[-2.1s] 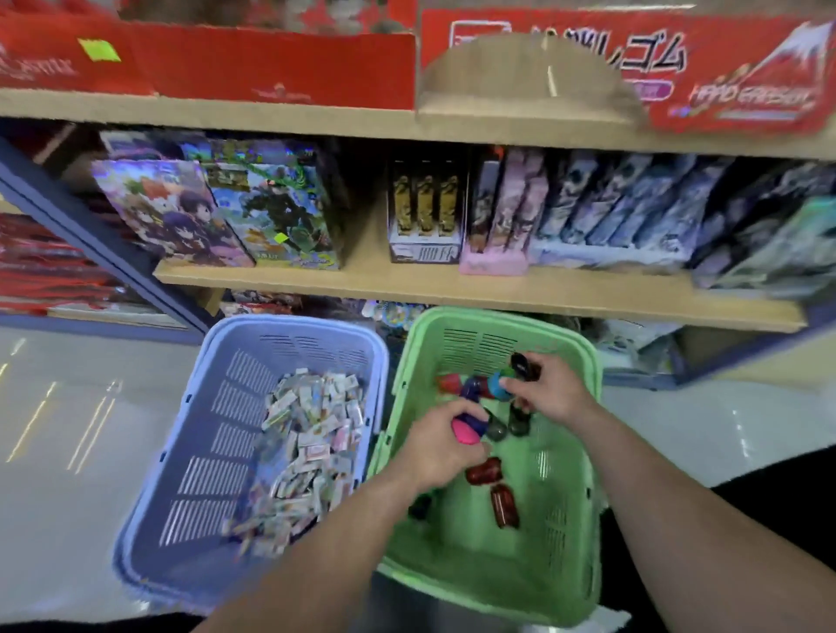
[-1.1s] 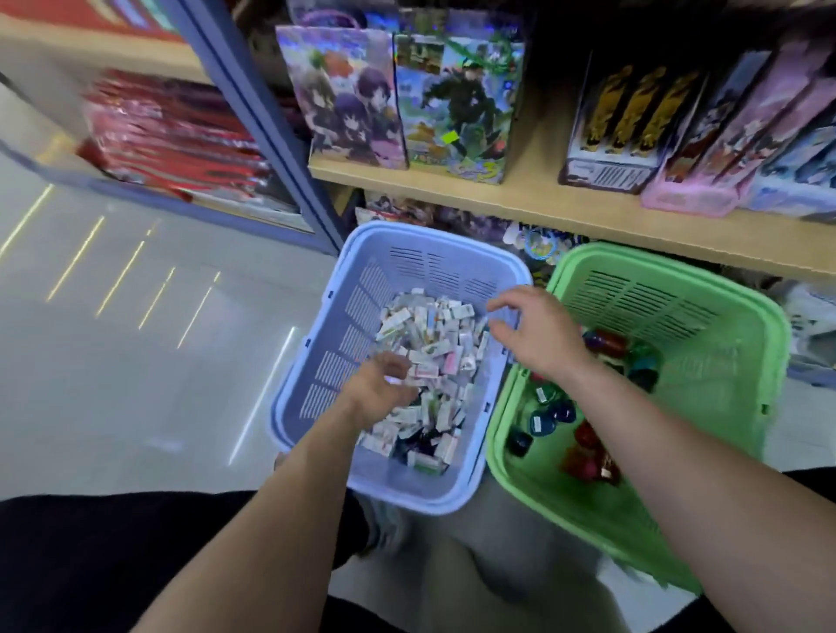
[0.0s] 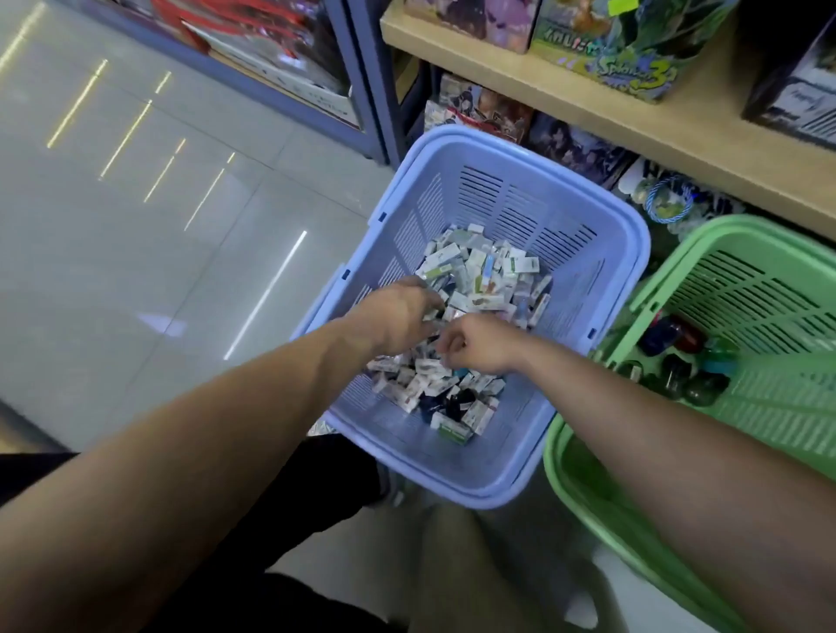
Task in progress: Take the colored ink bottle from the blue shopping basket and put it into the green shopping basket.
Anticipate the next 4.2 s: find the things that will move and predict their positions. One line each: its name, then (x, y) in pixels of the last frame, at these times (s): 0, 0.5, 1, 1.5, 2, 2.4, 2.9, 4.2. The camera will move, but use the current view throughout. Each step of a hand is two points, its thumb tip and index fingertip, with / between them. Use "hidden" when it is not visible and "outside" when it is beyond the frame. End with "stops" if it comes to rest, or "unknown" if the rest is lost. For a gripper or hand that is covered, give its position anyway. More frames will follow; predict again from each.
dark navy ink bottle: (438, 405) (437, 405) (420, 401) (421, 379) (525, 262) (524, 257) stops
teal ink bottle: hidden hidden hidden hidden (458, 370) (457, 367) (455, 370) (466, 354)
left hand: (434, 322)/(440, 306) (325, 329)/(337, 293) (343, 317)/(344, 294) (345, 290)/(353, 270) (452, 369)/(460, 357) (445, 381)/(463, 351) (448, 386)/(456, 359) (467, 377)/(469, 350)
right hand: (443, 362)/(440, 354) (456, 410)/(443, 394) (421, 421)/(406, 388) (427, 392)/(409, 373) (530, 279)/(520, 240) stops

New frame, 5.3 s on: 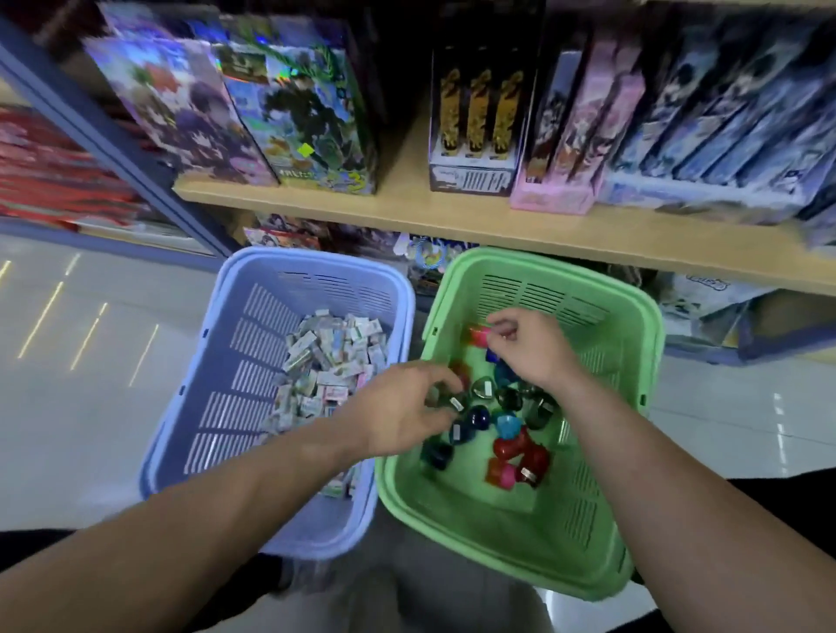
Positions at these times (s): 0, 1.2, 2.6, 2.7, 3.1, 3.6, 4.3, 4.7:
blue shopping basket: (290, 398) (314, 381) (276, 398) stops
royal blue ink bottle: hidden (306, 445) (354, 316) stops
left hand: (447, 411)/(456, 387) (196, 397)/(193, 376) (345, 390)/(341, 353) (344, 421)/(342, 387) (326, 390)/(317, 360) (300, 395)/(307, 388) (332, 398)/(323, 366) (351, 405)/(337, 374)
right hand: (487, 338)/(481, 322) (302, 461)/(309, 444) (333, 317)/(354, 314) stops

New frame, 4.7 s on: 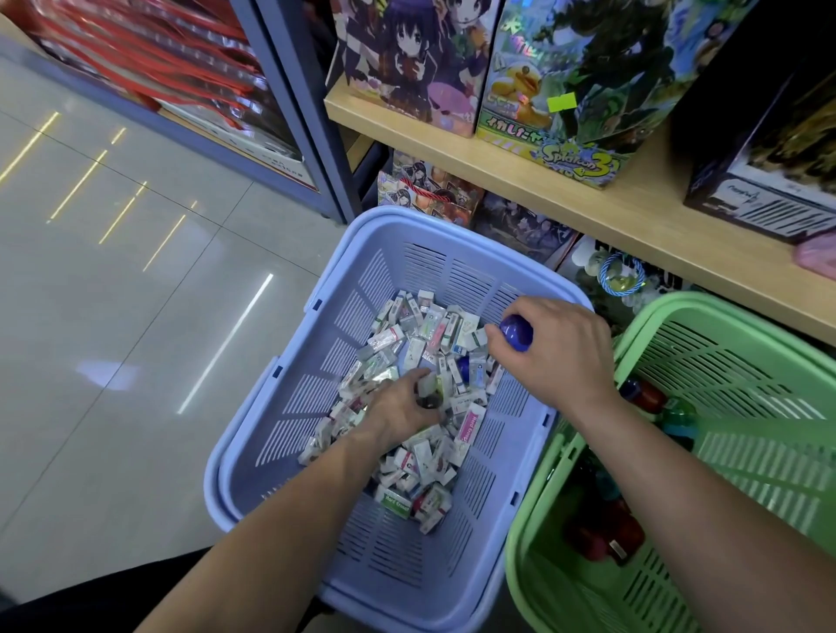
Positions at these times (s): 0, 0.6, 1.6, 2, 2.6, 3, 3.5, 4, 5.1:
royal blue ink bottle: (516, 332) (513, 329) (518, 332) (519, 333) (616, 339) (690, 443) (683, 446) (676, 449) (676, 449)
royal blue ink bottle: (462, 368) (462, 368) (457, 367) (470, 372) (547, 374) (692, 476) hidden hidden hidden
left hand: (447, 419)/(430, 373) (452, 365)/(448, 343) (469, 374)/(458, 358) (484, 381)/(464, 368) (534, 385)/(534, 369) (676, 486)/(661, 451) (583, 446)/(588, 447) (439, 362)/(427, 326) (466, 390)/(466, 384)
right hand: (492, 326)/(513, 332) (491, 324)/(513, 329) (491, 323)/(515, 330) (493, 322)/(518, 330) (601, 330)/(625, 358) (725, 471)/(711, 445) (663, 394)/(652, 364) (525, 348)/(522, 330) (523, 344)/(527, 352)

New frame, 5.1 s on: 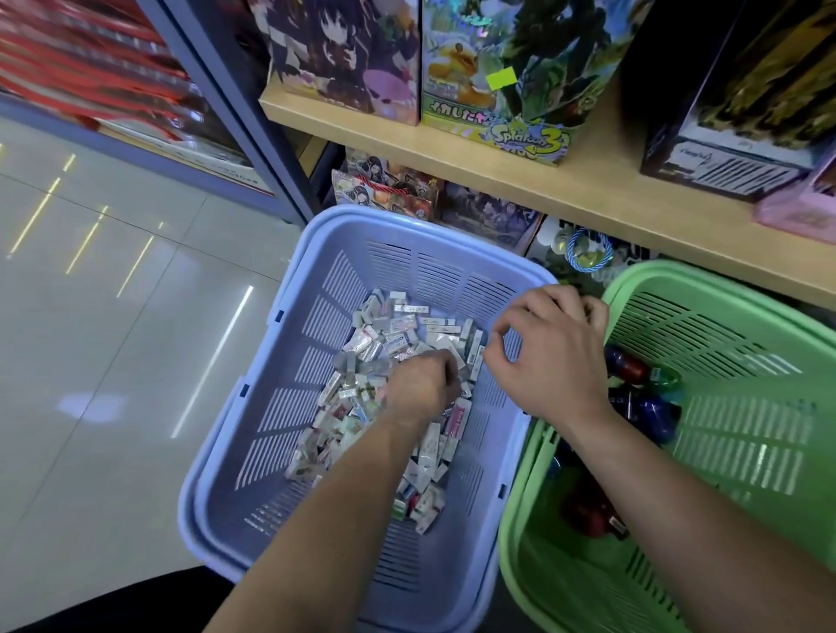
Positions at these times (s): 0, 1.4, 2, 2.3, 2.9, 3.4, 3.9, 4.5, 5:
blue shopping basket: (376, 418) (376, 418) (400, 402) (415, 378) (416, 376) (405, 368) stops
left hand: (450, 383)/(449, 377) (364, 383)/(372, 352) (261, 384)/(253, 345) (280, 355)/(272, 318) (280, 355)/(267, 316) (444, 430)/(440, 364) (444, 432)/(453, 379) (443, 392)/(454, 346) (414, 400)/(431, 375)
right hand: (496, 333)/(502, 340) (473, 347)/(478, 340) (324, 407)/(341, 343) (391, 335)/(404, 310) (390, 341)/(395, 299) (472, 352)/(477, 338) (474, 347)/(481, 340) (477, 346)/(483, 347) (478, 346)/(487, 351)

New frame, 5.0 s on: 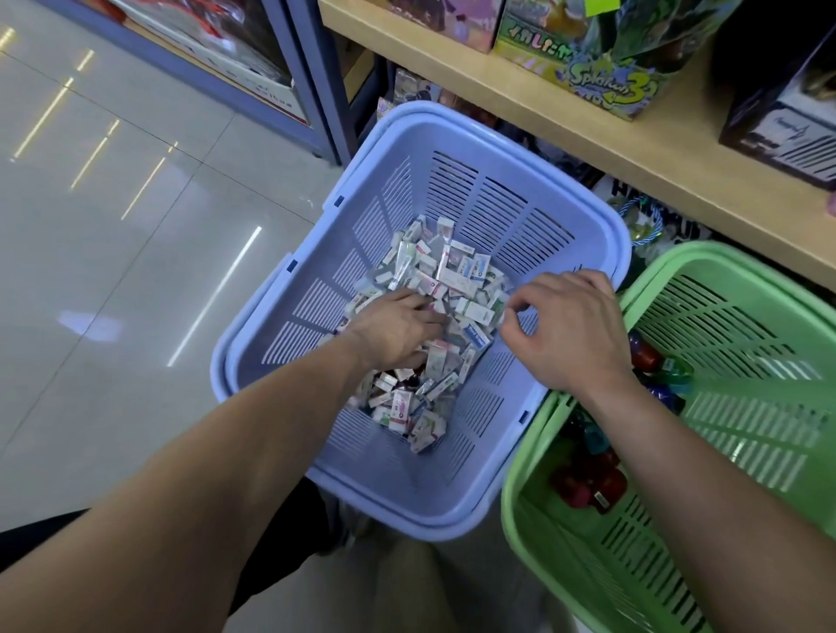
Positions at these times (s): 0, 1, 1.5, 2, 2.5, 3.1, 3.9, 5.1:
blue shopping basket: (425, 317) (446, 316) (447, 308) (445, 308) (447, 311) (439, 320) (449, 312) (450, 301)
smoky black ink bottle: hidden hidden hidden (416, 348) (418, 345) (391, 332) (257, 252) (254, 249)
left hand: (426, 355)/(446, 333) (281, 306)/(267, 266) (282, 303)/(271, 262) (281, 299)/(270, 259) (281, 296)/(270, 257) (299, 307)/(273, 253) (250, 262)/(242, 248) (247, 259)/(241, 243)
right hand: (508, 305)/(514, 313) (396, 424)/(339, 374) (441, 321)/(398, 319) (439, 331)/(409, 316) (429, 356)/(424, 340) (401, 347)/(386, 319) (365, 400)/(316, 347) (414, 446)/(355, 396)

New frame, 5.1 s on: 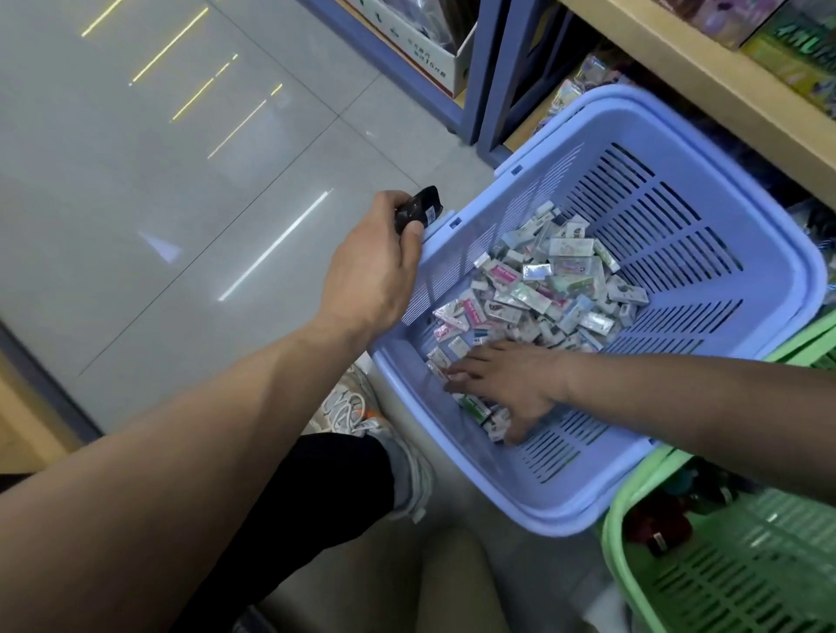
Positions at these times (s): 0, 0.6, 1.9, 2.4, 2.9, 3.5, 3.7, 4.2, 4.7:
blue shopping basket: (588, 307) (589, 298) (570, 323) stops
smoky black ink bottle: (418, 210) (417, 211) (741, 273) (764, 476) hidden hidden hidden hidden hidden
pink-capped ink bottle: hidden (498, 414) outside outside (834, 472) (823, 442) stops
left hand: (412, 218)/(404, 201) (412, 218)/(402, 204) (743, 303)/(736, 253) (749, 487)/(761, 466) (557, 330)/(555, 290) (553, 362)/(573, 329) (512, 384)/(540, 355) (568, 351)/(587, 312) (563, 299)/(566, 230)
right hand: (501, 442)/(445, 377) (509, 327)/(483, 294) outside (828, 511)/(829, 452) (774, 344)/(770, 310) (702, 310)/(713, 281) (700, 313)/(706, 284) (698, 313)/(702, 289) (692, 313)/(696, 290)

